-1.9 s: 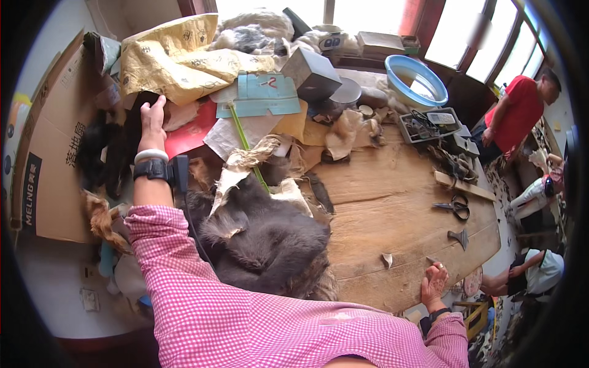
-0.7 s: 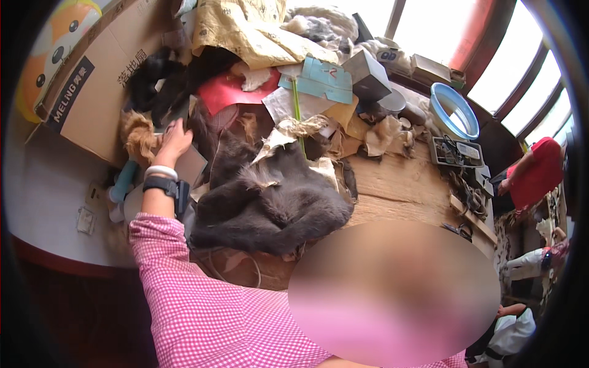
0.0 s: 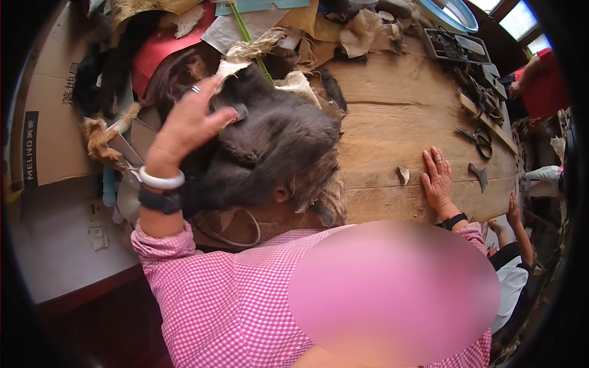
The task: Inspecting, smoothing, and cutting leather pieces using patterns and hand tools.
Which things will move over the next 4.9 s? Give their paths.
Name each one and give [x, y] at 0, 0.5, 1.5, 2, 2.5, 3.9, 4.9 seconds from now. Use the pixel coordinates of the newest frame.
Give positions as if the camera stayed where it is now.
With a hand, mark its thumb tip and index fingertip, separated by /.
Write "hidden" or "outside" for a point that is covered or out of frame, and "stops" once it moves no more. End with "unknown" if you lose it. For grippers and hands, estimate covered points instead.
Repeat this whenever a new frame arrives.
dark fur pelt with cream leather backing: [262, 138] [261, 136] [350, 135] [339, 150] [335, 146] [389, 153] [379, 172]
small pale fur scrap: [403, 175] [403, 175] [403, 175] [403, 175] [428, 110] [423, 89] [423, 89]
left hand: [228, 113]/[220, 77] [226, 126]/[213, 113] [379, 88]/[375, 32] [307, 215]/[325, 181] [283, 217]/[287, 186] [373, 195]/[372, 182] [326, 197]/[300, 178]

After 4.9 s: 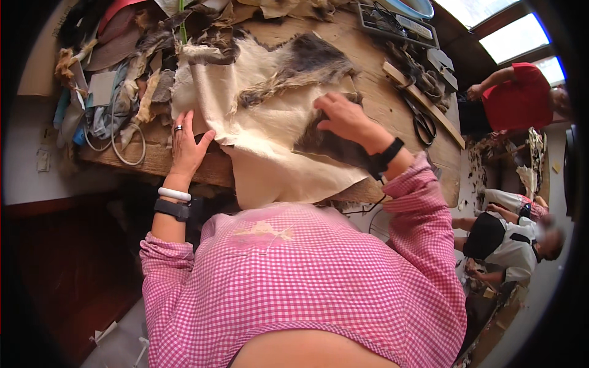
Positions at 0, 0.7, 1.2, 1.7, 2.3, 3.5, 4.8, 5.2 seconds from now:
dark fur pelt with cream leather backing: [271, 120] [306, 133] [285, 133] [312, 99] [326, 112] [299, 124] [297, 127] [292, 107]
left hand: [211, 132]/[190, 110] [213, 134]/[197, 110] [212, 153]/[193, 124] [238, 153]/[223, 126] [240, 131]/[251, 127] [258, 191]/[281, 176] [256, 128]/[250, 87] [247, 31]/[242, 20]
right hand: [324, 116]/[325, 114] [404, 164]/[404, 162] [315, 91]/[320, 66] [374, 59]/[376, 53] [367, 116]/[373, 110] [382, 157]/[385, 129] [307, 91]/[327, 62] [313, 90]/[335, 61]

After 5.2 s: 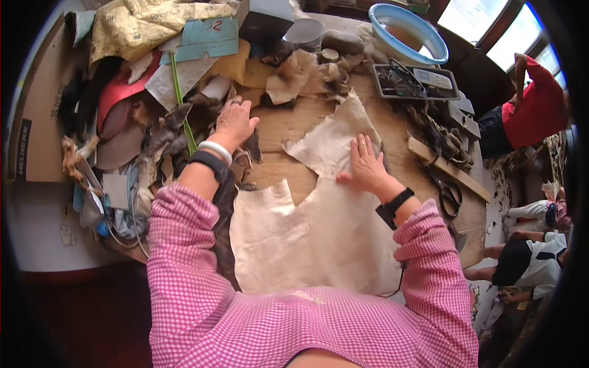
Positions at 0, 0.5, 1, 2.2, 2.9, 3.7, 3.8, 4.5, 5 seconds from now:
dark fur pelt with cream leather backing: [318, 216] [318, 216] [318, 216] [328, 231] [337, 226] [334, 232] [340, 238] [340, 232] [333, 237]
yellow and white woven pattern piece: [232, 64] [247, 54] [253, 138] [209, 158] stops
left hand: [258, 120]/[250, 106] [236, 44]/[234, 41] [193, 205]/[201, 184] [239, 236]/[227, 218] [225, 206]/[221, 180] [248, 187]/[236, 171] [272, 220]/[264, 196] [285, 238]/[287, 210] [314, 287]/[316, 256]
right hand: [336, 180]/[356, 141] [335, 182]/[355, 143] [336, 176]/[355, 139] [378, 213]/[379, 187] [398, 199]/[398, 177] [394, 202]/[399, 180] [394, 215]/[402, 193] [387, 248]/[398, 221] [353, 215]/[353, 186]

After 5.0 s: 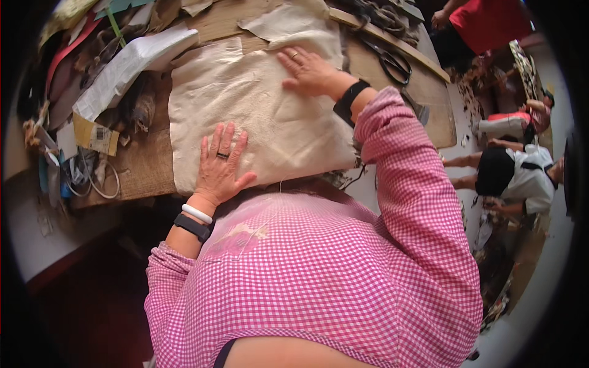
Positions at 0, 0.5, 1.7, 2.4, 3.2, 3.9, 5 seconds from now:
dark fur pelt with cream leather backing: [262, 115] [260, 119] [228, 121] [229, 125] [238, 120] [220, 121] [272, 122]
left hand: [255, 175]/[244, 134] [254, 169]/[241, 133] [257, 174]/[260, 155] [254, 179]/[256, 159] [257, 169]/[256, 147] [258, 169]/[260, 148] [269, 177]/[262, 142]
right hand: [281, 90]/[273, 61] [250, 101]/[236, 74] [195, 80]/[193, 66] [187, 90]/[177, 75] [211, 68]/[212, 55] [175, 75]/[178, 62] [316, 176]/[298, 147]

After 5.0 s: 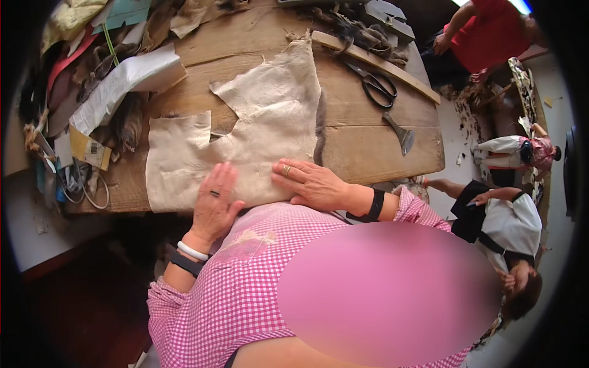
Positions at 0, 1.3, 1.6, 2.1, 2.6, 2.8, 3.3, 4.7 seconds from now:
dark fur pelt with cream leather backing: [253, 147] [259, 132] [265, 139] [265, 142] [257, 137] [258, 140] [258, 152] [262, 146]
left hand: [246, 203]/[239, 170] [255, 122]/[253, 90] [260, 100]/[248, 72] [268, 74]/[258, 71] [255, 76]/[251, 66] [258, 112]/[259, 80] [265, 144]/[259, 110] [248, 81]/[236, 83]
right hand: [292, 203]/[274, 175] [316, 49]/[321, 48] [300, 111]/[308, 79] [287, 113]/[300, 78] [285, 114]/[297, 79] [292, 92]/[288, 65] outside [287, 147]/[288, 103]

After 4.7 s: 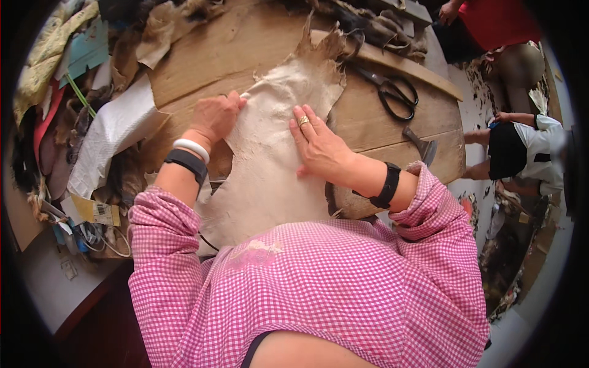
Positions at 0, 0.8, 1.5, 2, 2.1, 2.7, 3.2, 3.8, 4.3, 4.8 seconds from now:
dark fur pelt with cream leather backing: [271, 166] [271, 160] [275, 165] [262, 159] [262, 159] [262, 159] [272, 164] [273, 165] [273, 165] [255, 158]
left hand: [243, 102]/[230, 105] [257, 103]/[234, 82] [270, 80]/[256, 84] [259, 211]/[261, 180] [210, 210]/[199, 184] [227, 233]/[209, 206] [229, 235]/[216, 211] [239, 247]/[218, 215] stops
right hand: [299, 173]/[294, 123] [315, 161]/[323, 122] [322, 145]/[327, 149] [318, 186]/[307, 163] [316, 195]/[296, 164] [278, 202]/[277, 180] [230, 142]/[235, 139] [198, 181]/[192, 163] [198, 161]/[200, 156] [185, 171]/[182, 159]

